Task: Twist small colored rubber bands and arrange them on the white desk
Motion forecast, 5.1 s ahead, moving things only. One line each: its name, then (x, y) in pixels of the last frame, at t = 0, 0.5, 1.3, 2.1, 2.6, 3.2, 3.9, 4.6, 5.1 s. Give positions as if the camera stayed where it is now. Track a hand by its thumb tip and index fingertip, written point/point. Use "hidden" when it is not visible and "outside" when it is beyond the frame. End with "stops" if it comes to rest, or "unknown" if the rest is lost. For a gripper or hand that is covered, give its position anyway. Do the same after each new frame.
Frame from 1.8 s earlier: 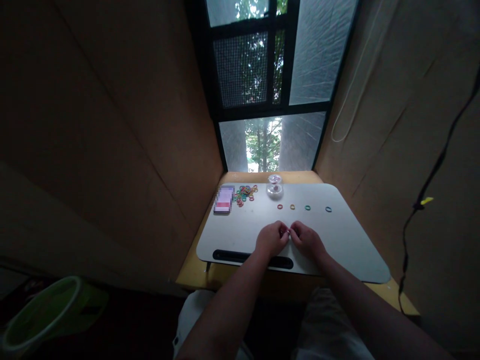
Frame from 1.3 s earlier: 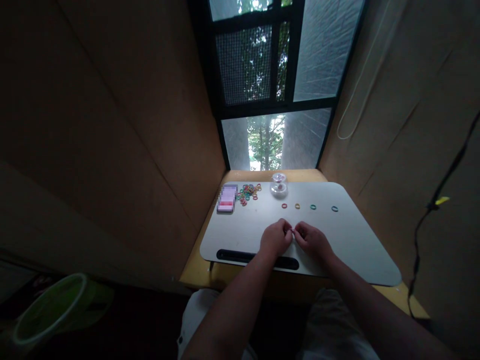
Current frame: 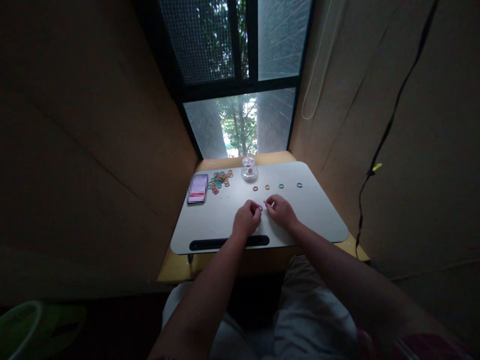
pink rubber band: (265, 203) (273, 201) (274, 205) stops
reddish-pink rubber band: (215, 191) (215, 191) (215, 191) (215, 191) (213, 196) (255, 218) (264, 213) (265, 221) (264, 218)
left hand: (259, 208)/(258, 209) (255, 210)/(257, 208) (253, 211)/(256, 208) (229, 199)/(222, 191) (219, 198)/(217, 190) (255, 219)/(256, 218) (266, 219)/(264, 218) (264, 221)/(262, 222) (263, 220)/(261, 222)
right hand: (267, 203)/(267, 205) (276, 200)/(273, 200) (277, 207)/(275, 209) (279, 206)/(280, 206) (281, 206)/(281, 206) (274, 217)/(267, 211) (265, 216)/(260, 218) (267, 223)/(269, 225) (267, 220)/(265, 223)

